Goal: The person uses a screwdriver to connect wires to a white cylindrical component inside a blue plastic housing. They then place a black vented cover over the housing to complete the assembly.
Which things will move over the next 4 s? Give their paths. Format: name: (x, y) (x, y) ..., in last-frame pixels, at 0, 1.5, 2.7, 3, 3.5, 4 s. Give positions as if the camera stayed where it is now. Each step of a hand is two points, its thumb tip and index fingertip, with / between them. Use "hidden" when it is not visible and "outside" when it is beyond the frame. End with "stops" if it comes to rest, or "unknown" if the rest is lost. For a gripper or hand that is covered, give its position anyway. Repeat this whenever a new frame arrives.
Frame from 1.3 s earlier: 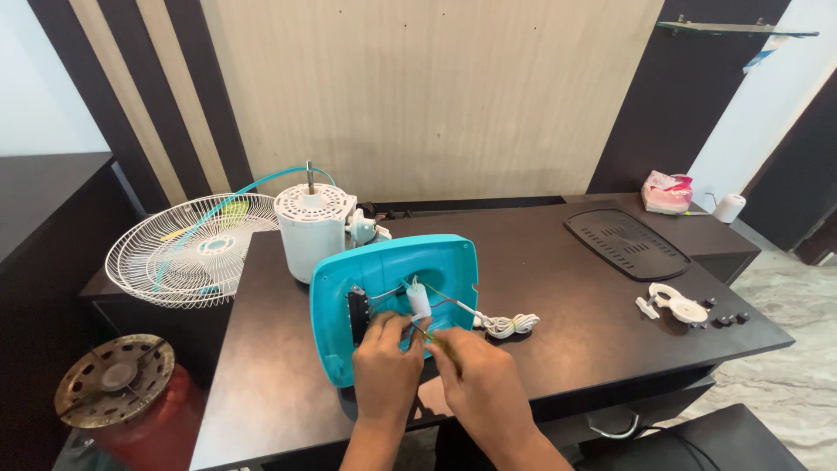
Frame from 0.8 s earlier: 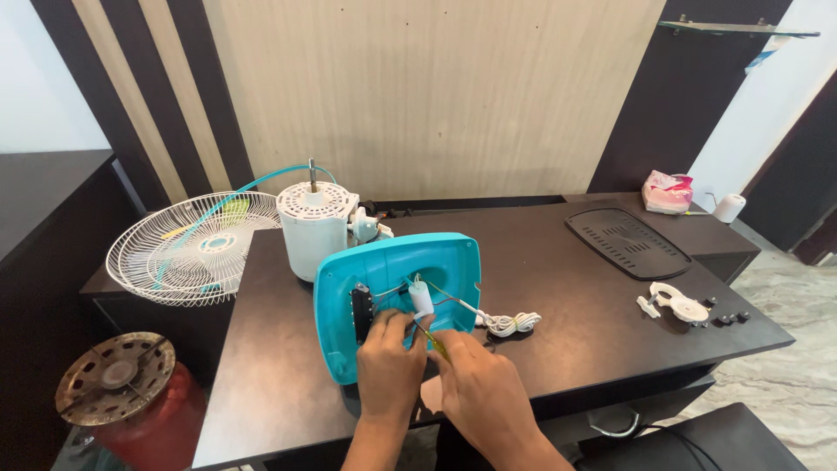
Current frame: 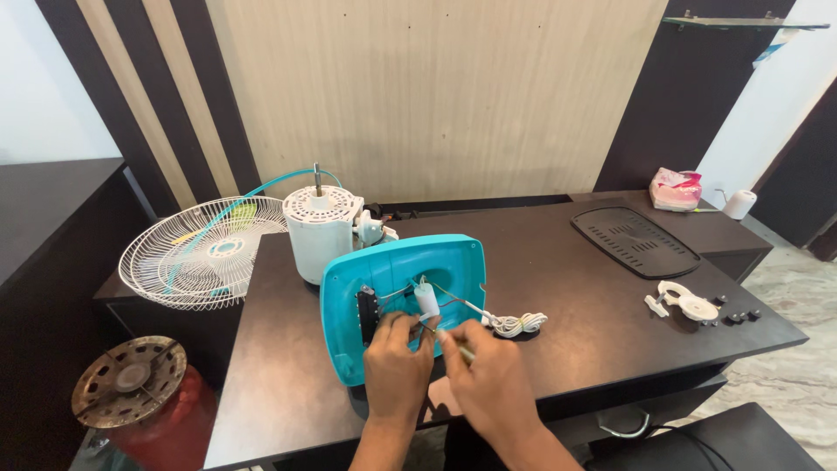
left hand: (435, 321)/(418, 320) (423, 327)/(414, 322) (427, 328)/(418, 311) (426, 327)/(420, 316) stops
right hand: (440, 339)/(450, 345) (449, 363)/(448, 333) (443, 354)/(447, 339) (439, 354)/(444, 341) (433, 353)/(448, 329) (448, 335)/(447, 346)

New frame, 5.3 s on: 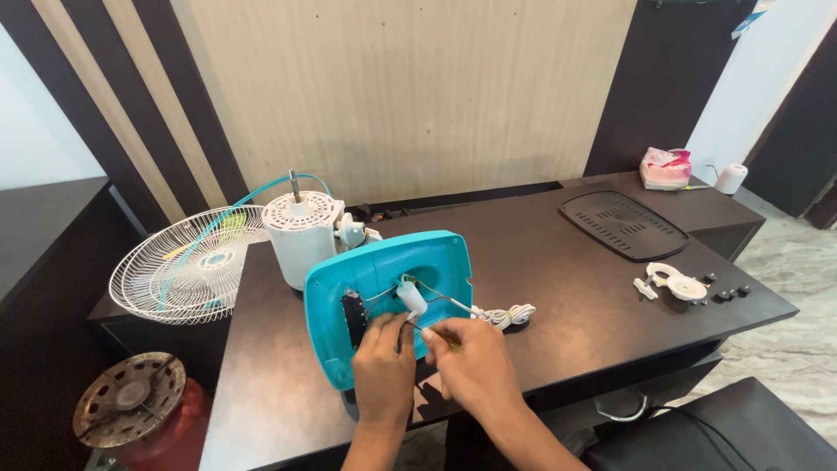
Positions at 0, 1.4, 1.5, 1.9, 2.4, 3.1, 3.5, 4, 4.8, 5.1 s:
yellow-handled screwdriver: (442, 336) (540, 306) (538, 306) (541, 305) (540, 313) (521, 314) (506, 294) (521, 305) (582, 242) (578, 239)
table fan body with blue base housing: (388, 302) (395, 303) (395, 303) (395, 303) (396, 308) (396, 307) (395, 305) (403, 300) (411, 303) (411, 303)
left hand: (409, 324)/(404, 313) (402, 339)/(394, 341) (357, 337)/(349, 341) (292, 336)/(300, 330) (301, 338)/(320, 339) (321, 340)/(326, 345) (321, 340)/(325, 347) (303, 342)/(316, 340) (279, 346)/(304, 342) (271, 347)/(298, 341)
right hand: (426, 334)/(426, 339) (529, 294)/(525, 329) (525, 295)/(525, 333) (527, 294)/(518, 324) (516, 302)/(505, 302) (502, 309)/(485, 297) (489, 289)/(475, 279) (496, 298)/(483, 309) (601, 252)/(603, 252) (595, 253)/(597, 248)

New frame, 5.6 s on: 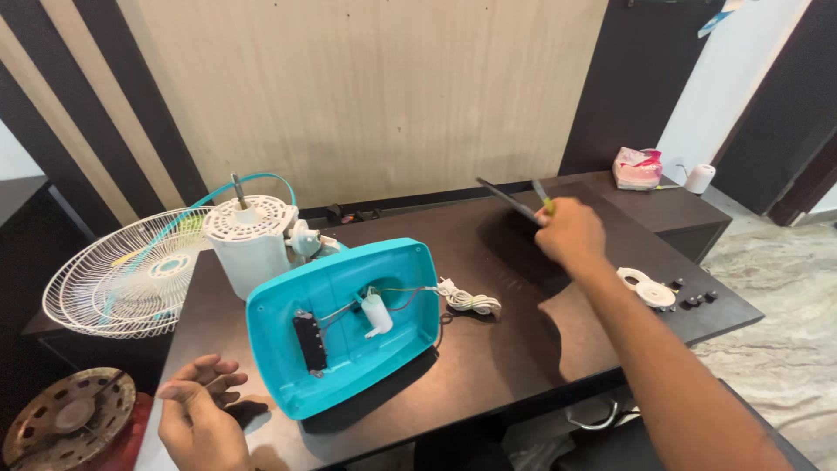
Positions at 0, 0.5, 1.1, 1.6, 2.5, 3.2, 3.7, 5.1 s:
yellow-handled screwdriver: (545, 200) (614, 204) (526, 301) (489, 329) (516, 283) (466, 280) (450, 291) (457, 295)
black vented cover: (521, 207) (461, 193) (273, 227) (236, 312) (380, 317) (350, 343) (341, 333) (342, 341)
left hand: (162, 381)/(215, 362) (298, 365)/(310, 337) (308, 283)/(295, 259) (270, 362)/(219, 333) (222, 332)/(222, 318) (275, 348)/(252, 328) (268, 329)/(237, 312) (257, 333)/(242, 319)
right hand: (546, 222)/(544, 219) (563, 210)/(549, 216) (479, 293)/(456, 295) (453, 307)/(457, 270) (485, 270)/(483, 274) (434, 268)/(446, 301) (420, 282)/(436, 285) (419, 299)/(440, 292)

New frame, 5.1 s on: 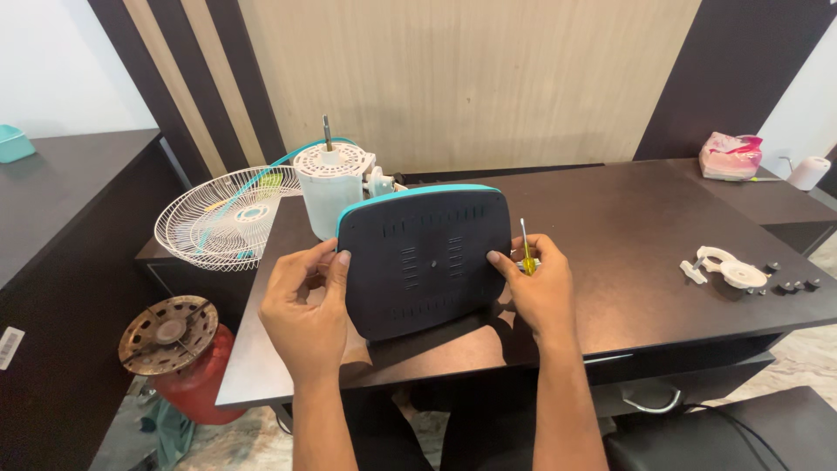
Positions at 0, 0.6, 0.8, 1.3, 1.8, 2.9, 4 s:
yellow-handled screwdriver: (527, 253) (532, 245) (529, 249) (521, 254) (511, 255) (514, 257) (683, 277)
left hand: (345, 255)/(334, 241) (344, 256)/(332, 245) (344, 256)/(335, 243) (342, 254)/(335, 241) (351, 258)/(351, 252) (370, 259)/(357, 254) (368, 255)/(356, 262)
right hand: (489, 252)/(510, 248) (493, 249)/(516, 242) (490, 249)/(510, 240) (490, 248)/(506, 241) (489, 251)/(496, 247) (487, 252)/(486, 254) (647, 274)/(653, 271)

